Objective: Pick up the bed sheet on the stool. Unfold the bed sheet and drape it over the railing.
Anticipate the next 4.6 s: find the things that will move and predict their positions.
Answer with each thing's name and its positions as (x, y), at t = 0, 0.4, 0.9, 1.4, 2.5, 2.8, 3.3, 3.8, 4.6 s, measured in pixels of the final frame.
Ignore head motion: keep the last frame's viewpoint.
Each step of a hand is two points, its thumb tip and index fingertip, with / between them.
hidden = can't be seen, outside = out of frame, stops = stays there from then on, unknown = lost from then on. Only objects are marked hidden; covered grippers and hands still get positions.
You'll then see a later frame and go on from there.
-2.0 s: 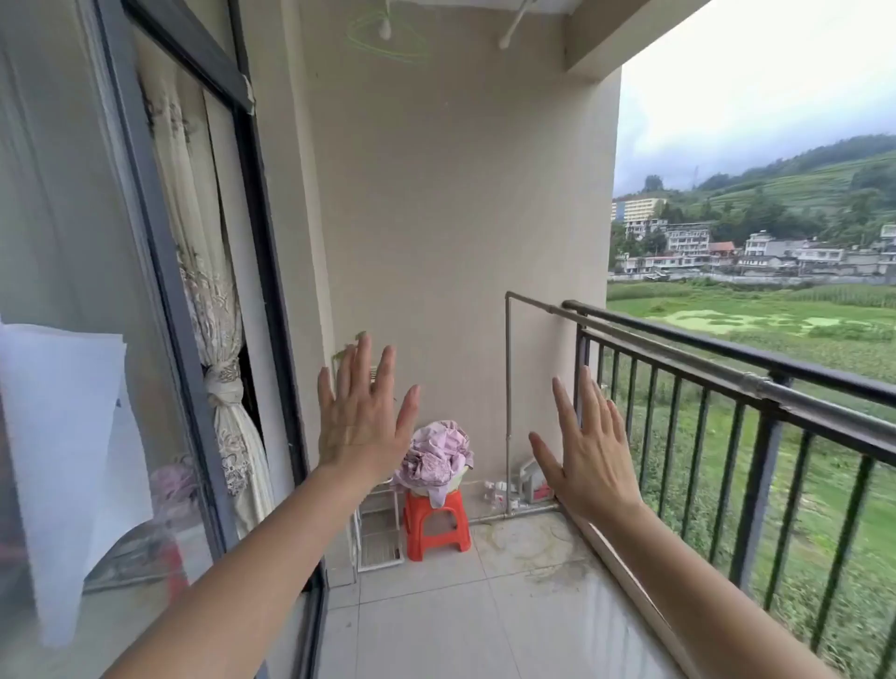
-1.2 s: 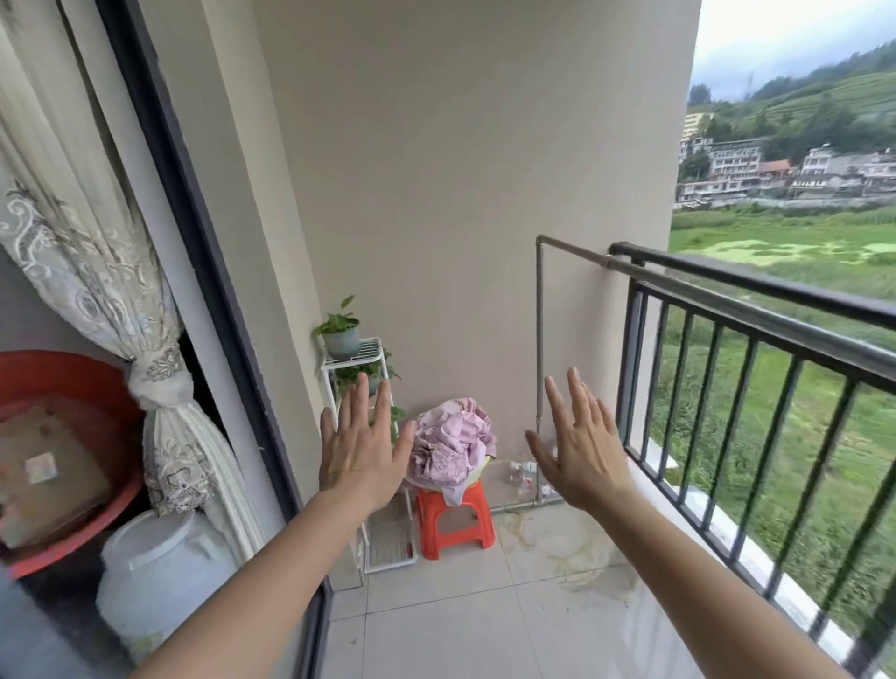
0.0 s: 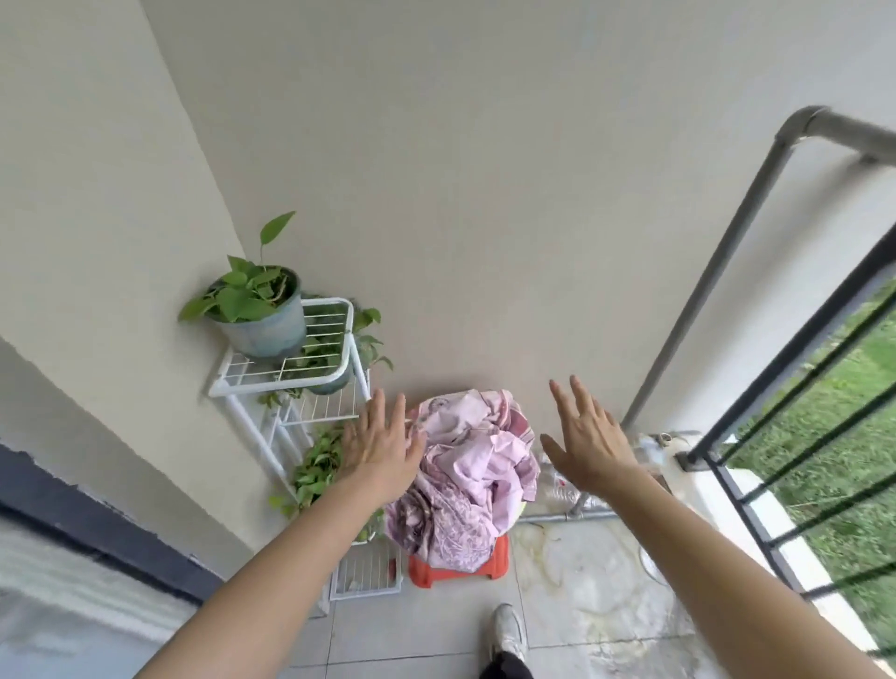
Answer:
pink floral bed sheet: (465, 476) (465, 476) (457, 461) (450, 460) (485, 365) (510, 275) (514, 278) (633, 355) (727, 426)
left hand: (424, 426)/(398, 388) (447, 425)/(425, 402) (461, 489)/(412, 466) (409, 490)/(408, 479) (449, 318)/(440, 278) (447, 149)/(460, 117) (472, 109)/(467, 38) (567, 379)/(582, 305) (617, 386)/(603, 377)
right hand: (541, 431)/(558, 377) (496, 401)/(499, 366) (479, 474)/(477, 460) (453, 471)/(452, 420) (527, 305)/(537, 291) (528, 223)/(588, 134) (686, 185)/(682, 205) (847, 118)/(818, 100) outside

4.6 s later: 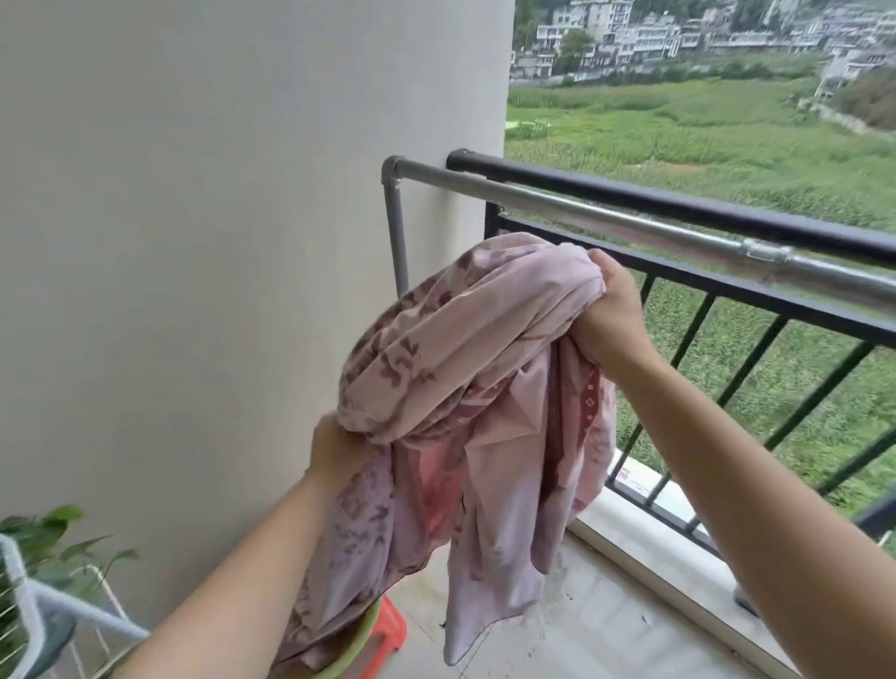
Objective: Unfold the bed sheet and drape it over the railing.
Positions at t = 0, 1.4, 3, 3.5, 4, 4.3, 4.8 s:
pink floral bed sheet: (469, 413) (491, 421) (293, 394) (306, 301) (248, 187) (259, 151) (351, 126)
left hand: (383, 433)/(369, 429) (444, 534)/(440, 448) (105, 197)/(125, 202) (241, 340)/(235, 304) (115, 51)/(86, 48) outside (285, 63)/(263, 39)
right hand: (552, 282)/(554, 279) (597, 173)/(586, 159) (403, 368)/(425, 308) (400, 130)/(375, 127) (312, 39)/(292, 24) (332, 70)/(343, 49) (462, 53)/(463, 31)

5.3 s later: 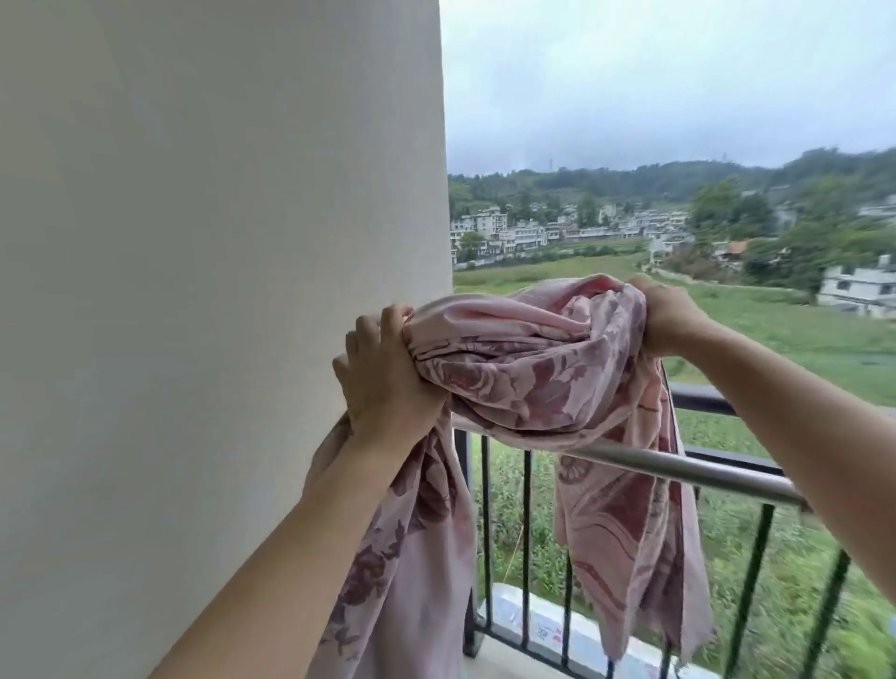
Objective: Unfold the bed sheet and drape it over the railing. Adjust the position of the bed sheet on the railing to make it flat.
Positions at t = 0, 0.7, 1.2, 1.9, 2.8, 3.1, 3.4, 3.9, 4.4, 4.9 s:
pink floral bed sheet: (518, 413) (666, 662) outside (726, 619) (652, 622) (654, 620) (669, 596) (665, 614) (621, 615) (575, 563)
left hand: (446, 360)/(410, 319) (619, 558)/(610, 543) (601, 521)/(587, 525) (474, 373)/(471, 398) (487, 385)/(551, 418) (489, 411)/(523, 424) (485, 383)/(500, 385) (460, 393)/(430, 388) (354, 357)/(361, 364) (411, 367)/(410, 371)
right hand: (620, 323)/(625, 309) (722, 526)/(718, 486) (867, 562)/(819, 580) outside (591, 388)/(617, 412) (595, 409)/(600, 421) (781, 384)/(751, 392) (602, 402)/(629, 374) (527, 511)/(510, 516) (470, 376)/(423, 371)

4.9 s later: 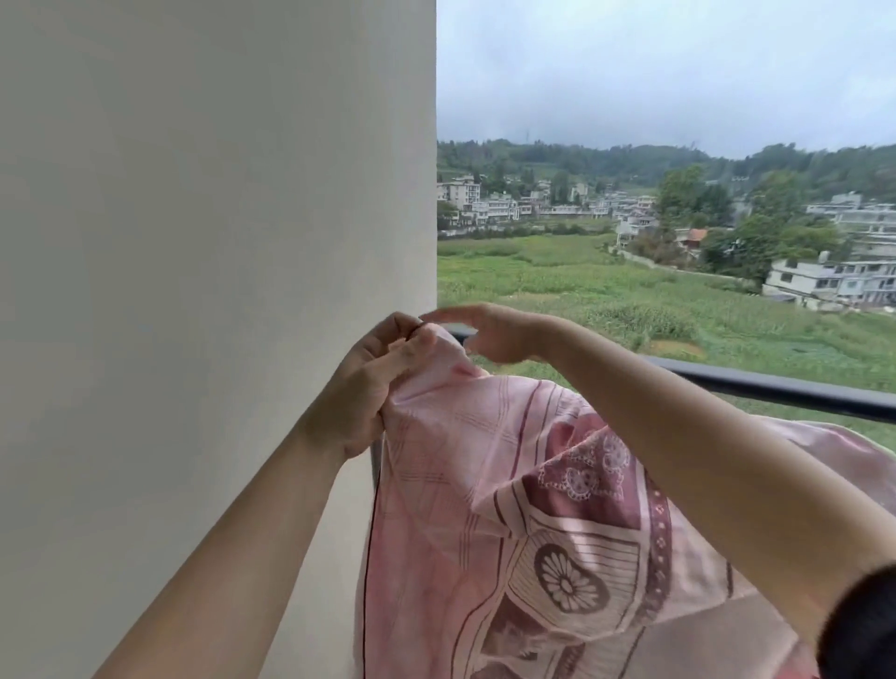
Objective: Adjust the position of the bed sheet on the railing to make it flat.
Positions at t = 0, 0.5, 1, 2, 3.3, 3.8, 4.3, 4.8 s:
pink floral bed sheet: (588, 532) (540, 479) (520, 502) (630, 590) outside outside outside (849, 569)
left hand: (432, 330)/(429, 334) (398, 369)/(398, 381) (343, 432)/(344, 451) (602, 409)/(572, 404) (664, 596)/(673, 597) (688, 550)/(655, 504) outside/(883, 490) (795, 251)/(765, 338)
right hand: (477, 344)/(428, 337) (480, 304)/(471, 308) (426, 367)/(434, 372) (739, 428)/(755, 442) (893, 603)/(873, 552) outside outside outside

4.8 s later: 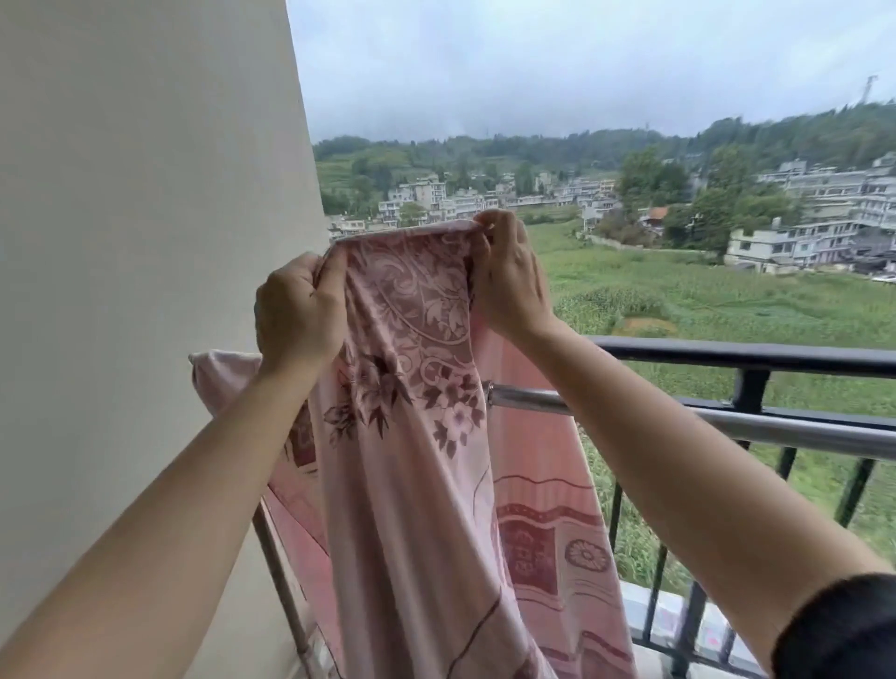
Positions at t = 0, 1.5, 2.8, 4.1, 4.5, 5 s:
pink floral bed sheet: (427, 448) (396, 451) (399, 493) (423, 472) (400, 504) (434, 522)
left hand: (335, 244)/(323, 301) (373, 267)/(365, 279) (455, 294)/(456, 328) (209, 371)/(209, 381) (359, 338)/(353, 338) (341, 361)/(336, 365)
right hand: (484, 232)/(483, 225) (416, 357)/(429, 364) (469, 392)/(469, 421) (640, 327)/(609, 355) (516, 382)/(549, 399) (685, 369)/(686, 414)

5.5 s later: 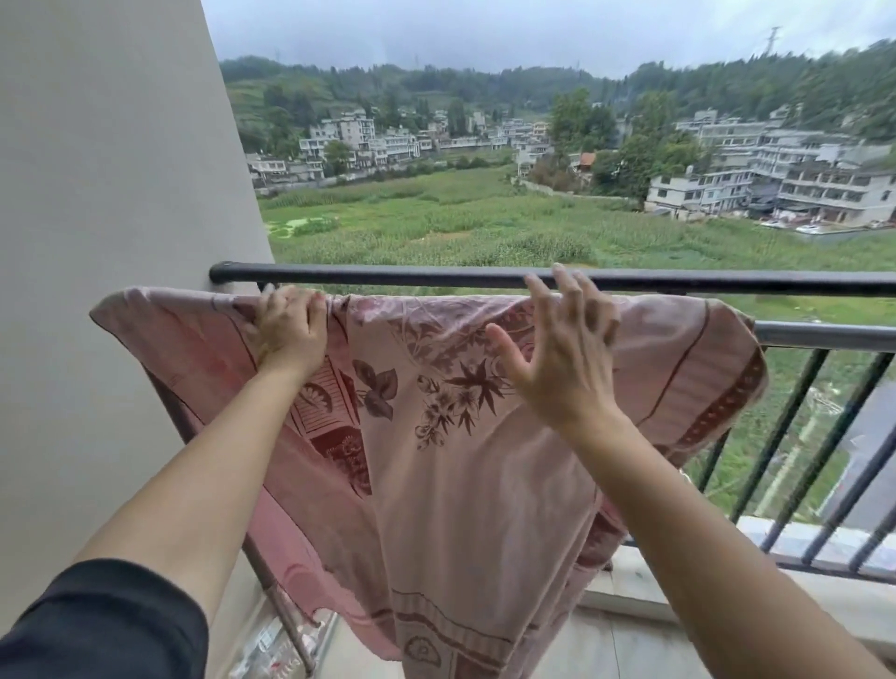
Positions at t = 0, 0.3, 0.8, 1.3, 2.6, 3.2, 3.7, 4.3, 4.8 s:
pink floral bed sheet: (441, 462) (447, 459) (428, 454) (507, 486) (537, 370) (765, 446) outside outside outside
left hand: (316, 295)/(310, 303) (283, 285)/(288, 299) (311, 272)/(291, 284) (451, 291)/(451, 314) (554, 162)/(511, 203) (873, 380)/(762, 347) outside outside outside
right hand: (497, 326)/(534, 281) (531, 316)/(506, 286) (721, 304)/(736, 301) (689, 376)/(666, 381) (532, 200)/(537, 213) (758, 276)/(768, 271) outside outside outside

